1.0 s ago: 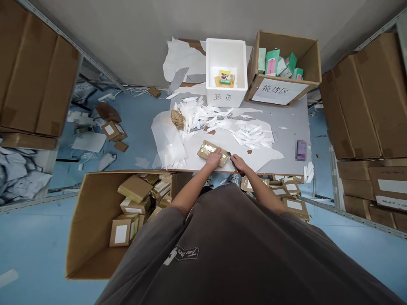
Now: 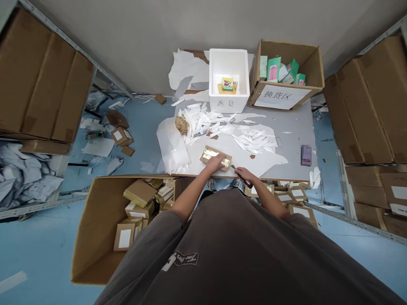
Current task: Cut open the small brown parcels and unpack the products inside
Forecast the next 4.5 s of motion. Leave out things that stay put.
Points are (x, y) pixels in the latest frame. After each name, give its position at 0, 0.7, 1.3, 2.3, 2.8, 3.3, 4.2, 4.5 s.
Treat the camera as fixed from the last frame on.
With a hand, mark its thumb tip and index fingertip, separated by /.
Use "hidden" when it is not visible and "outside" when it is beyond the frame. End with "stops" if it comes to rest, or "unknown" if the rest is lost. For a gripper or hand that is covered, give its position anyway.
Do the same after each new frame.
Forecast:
red and black utility knife: (242, 177) (234, 168) (248, 166) (233, 163) (233, 157) (233, 164) (233, 176) (234, 177)
left hand: (222, 167)/(225, 157) (221, 163)/(220, 152) (222, 162)/(220, 153) (218, 160)/(215, 152) (217, 172)/(223, 165) (215, 172)/(218, 164) stops
right hand: (232, 169)/(235, 174) (231, 167)/(232, 166) (244, 166)/(245, 165) (223, 162)/(228, 162) (224, 154)/(230, 152) unknown

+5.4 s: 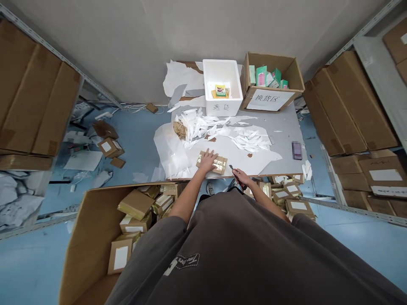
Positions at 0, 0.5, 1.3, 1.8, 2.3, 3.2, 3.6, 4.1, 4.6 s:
red and black utility knife: (237, 176) (231, 172) (242, 167) (229, 154) (255, 164) (259, 164) stops
left hand: (216, 167)/(217, 155) (216, 165)/(215, 155) (216, 163)/(213, 155) (214, 169)/(211, 162) (214, 168)/(209, 161) (200, 167)/(198, 160) (211, 169)/(209, 165) (214, 174)/(213, 172) (214, 175)/(211, 173)
right hand: (232, 171)/(234, 175) (229, 174)/(227, 169) (237, 167)/(241, 166) (222, 155)/(228, 154) (254, 158)/(256, 162) (213, 162)/(216, 152) (219, 161)/(219, 155) (223, 162)/(224, 159) (217, 162)/(213, 159)

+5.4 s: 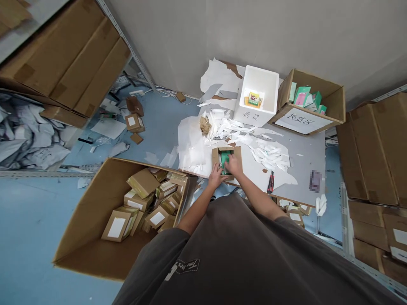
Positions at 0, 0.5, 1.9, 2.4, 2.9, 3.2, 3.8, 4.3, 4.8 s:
small brown cardboard parcel: (226, 162) (226, 160) (219, 157) stops
green and white product box: (225, 160) (224, 158) (258, 167) (258, 164) (259, 164) (261, 166) (261, 168) (258, 168) (258, 171)
left hand: (226, 177)/(224, 172) (223, 177)/(223, 175) (247, 174)/(251, 163) (248, 170)/(249, 160) (254, 170)/(248, 160) (257, 173)/(251, 159) (254, 174)/(254, 163) (254, 161)/(256, 155) (252, 174)/(254, 164)
right hand: (226, 160)/(228, 153) (217, 163)/(229, 152) unknown

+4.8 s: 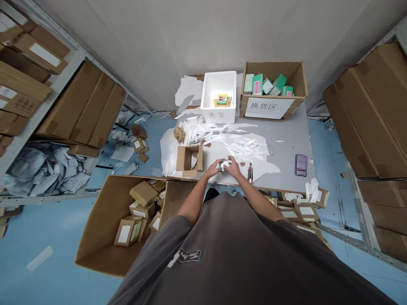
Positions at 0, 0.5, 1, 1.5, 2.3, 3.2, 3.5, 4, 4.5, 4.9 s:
light blue tumbler: hidden (223, 165) (222, 165) (224, 146) (234, 148) (239, 147) (236, 144) (236, 144) stops
left hand: (221, 170)/(224, 160) (226, 173)/(224, 160) (224, 173)/(222, 160) (226, 172)/(221, 154) (238, 162)/(226, 136) (244, 166)/(230, 134) stops
right hand: (224, 166)/(226, 157) (227, 166)/(225, 162) (221, 169)/(222, 162) (226, 140)/(235, 133) (232, 154)/(241, 130) (234, 159)/(242, 133) stops

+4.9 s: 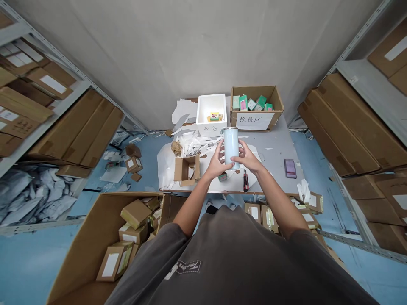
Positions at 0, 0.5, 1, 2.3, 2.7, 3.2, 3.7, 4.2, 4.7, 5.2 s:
light blue tumbler: (231, 147) (229, 147) (226, 152) (217, 163) (220, 171) (222, 171) hidden hidden hidden hidden
left hand: (238, 163)/(222, 138) (235, 162)/(221, 138) (232, 165)/(219, 141) (218, 165)/(217, 156) (222, 175)/(221, 166) (217, 168)/(219, 169) (218, 172)/(220, 165) (219, 176)/(220, 172) (219, 178)/(216, 167) (221, 170)/(218, 166)
right hand: (229, 158)/(235, 137) (227, 157)/(233, 138) (226, 161)/(230, 142) (225, 169)/(228, 172) (224, 170)/(226, 174) (225, 173)/(224, 170) (224, 175)/(224, 170) (224, 174)/(224, 172) (227, 177)/(228, 169) (220, 169)/(222, 164)

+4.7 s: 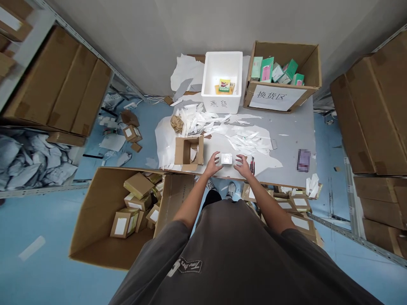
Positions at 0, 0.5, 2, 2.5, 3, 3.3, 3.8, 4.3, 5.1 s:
small brown cardboard parcel: (189, 152) (189, 152) (189, 152) (194, 153) (201, 144) (208, 148) (223, 161) (226, 160) (223, 156)
green and white product box: (226, 159) (228, 153) (304, 75) stops
left hand: (224, 166)/(221, 153) (226, 156)/(223, 150) (207, 125)/(205, 121) (189, 169)/(191, 167) (189, 165)/(194, 165) (198, 167)/(203, 167) (214, 176)/(218, 168) (223, 174)/(221, 169) (230, 167)/(223, 157)
right hand: (233, 166)/(234, 156) (225, 155)/(228, 149) (240, 104)/(240, 96) (200, 170)/(197, 161) (201, 165)/(202, 163) (206, 168)/(209, 166) (222, 176)/(226, 174) (226, 176)/(230, 170) (234, 166)/(234, 164)

